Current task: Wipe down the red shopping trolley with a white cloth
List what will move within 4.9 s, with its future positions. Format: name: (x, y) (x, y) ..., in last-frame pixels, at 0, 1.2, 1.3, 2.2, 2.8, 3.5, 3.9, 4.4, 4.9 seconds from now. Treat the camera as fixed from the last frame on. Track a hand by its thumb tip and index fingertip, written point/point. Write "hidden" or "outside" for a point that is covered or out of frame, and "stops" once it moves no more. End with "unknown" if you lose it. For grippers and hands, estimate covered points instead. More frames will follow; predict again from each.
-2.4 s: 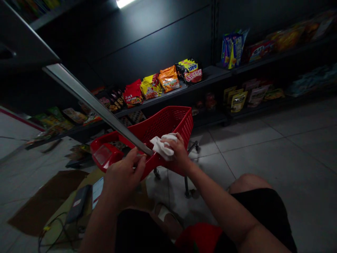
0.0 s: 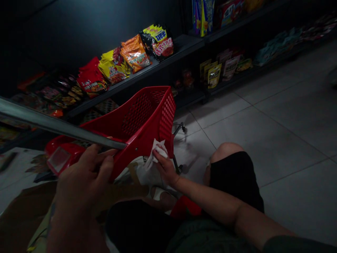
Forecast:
red shopping trolley: (129, 131) (128, 132) (125, 132) (118, 137) (125, 146) (124, 142) (124, 142) (124, 145) (122, 145)
white cloth: (157, 152) (145, 145) (137, 149) (132, 152) (136, 157) (156, 144) (152, 139) (196, 123) (167, 150)
left hand: (110, 157)/(107, 147) (103, 163)/(92, 149) (111, 168)/(55, 151) (117, 155)/(120, 156) (122, 155)/(123, 158) (126, 153)/(125, 155) (126, 154)/(126, 157) (126, 155)/(123, 158) (126, 156)/(124, 160)
right hand: (160, 163)/(157, 152) (146, 155)/(142, 143) (137, 163)/(127, 152) (133, 151)/(123, 145) (136, 153)/(130, 149) (159, 140)/(152, 136) (155, 144)/(153, 139) (195, 125)/(198, 113) (166, 156)/(163, 156)

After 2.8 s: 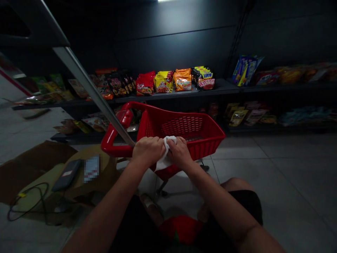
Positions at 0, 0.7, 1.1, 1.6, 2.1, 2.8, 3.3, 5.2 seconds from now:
red shopping trolley: (166, 138) (166, 135) (165, 136) (164, 138) (164, 137) (162, 138) (161, 145) (180, 156)
white cloth: (166, 151) (182, 149) (181, 143) (220, 146) (184, 159) (180, 165) (185, 166) (162, 145)
left hand: (163, 144)/(159, 146) (165, 143)/(161, 146) (164, 144)/(160, 147) (163, 145)/(158, 147) (163, 146)/(159, 149) (162, 147)/(157, 150) (149, 149)/(143, 154) (156, 138)/(150, 125)
right hand: (167, 148)/(164, 143) (186, 146)/(181, 141) (183, 148)/(181, 144) (220, 148)/(225, 139) (182, 164)/(179, 163) (183, 168)/(179, 166) (187, 165)/(184, 158) (161, 152)/(160, 149)

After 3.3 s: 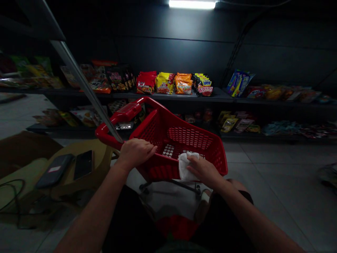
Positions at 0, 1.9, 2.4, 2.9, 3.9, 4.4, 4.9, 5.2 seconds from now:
red shopping trolley: (166, 144) (181, 156) (179, 154) (178, 151) (178, 149) stops
white cloth: (187, 166) (162, 145) (160, 153) (161, 152) (162, 150) (158, 147) (160, 151) (161, 153)
left hand: (155, 148)/(148, 152) (159, 137)/(154, 125) (159, 140)/(156, 126) (158, 137)/(153, 124) (161, 131)/(158, 118) stops
right hand: (189, 165)/(186, 158) (161, 152)/(160, 148) (159, 156)/(158, 149) unknown

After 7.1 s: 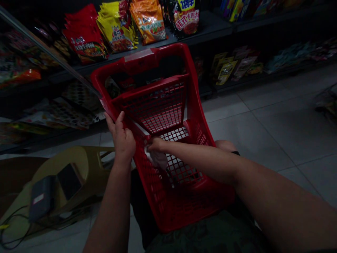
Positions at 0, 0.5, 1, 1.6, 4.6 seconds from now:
white cloth: (156, 156) (156, 158) (157, 160) (150, 161) (167, 201)
left hand: (129, 130)/(125, 112) (129, 131)/(125, 112) (128, 130)/(126, 112) (127, 130)/(125, 112) (133, 128)/(132, 115)

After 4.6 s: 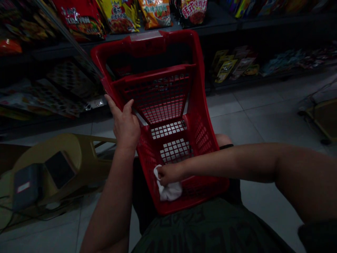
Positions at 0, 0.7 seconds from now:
white cloth: (168, 187) (157, 173)
right hand: (162, 183)/(161, 177) (157, 174)/(153, 169)

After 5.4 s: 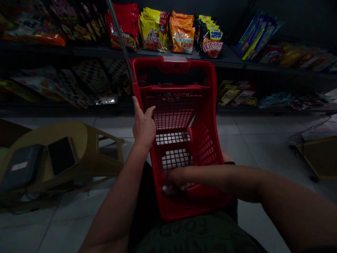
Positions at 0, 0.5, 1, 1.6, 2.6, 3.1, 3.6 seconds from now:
red shopping trolley: (178, 139) (180, 137) (180, 132) (180, 129) (175, 128) (172, 129) (175, 127)
white cloth: (174, 188) (185, 181) (189, 185) (194, 189) hidden hidden (177, 194)
left hand: (150, 119)/(156, 105) (152, 118)/(156, 105) (152, 113)/(153, 100) (155, 113)/(156, 102) (173, 172)/(183, 166) (170, 172)/(178, 170) (169, 168)/(178, 170)
right hand: (171, 185)/(168, 181) (182, 179)/(174, 177) unknown

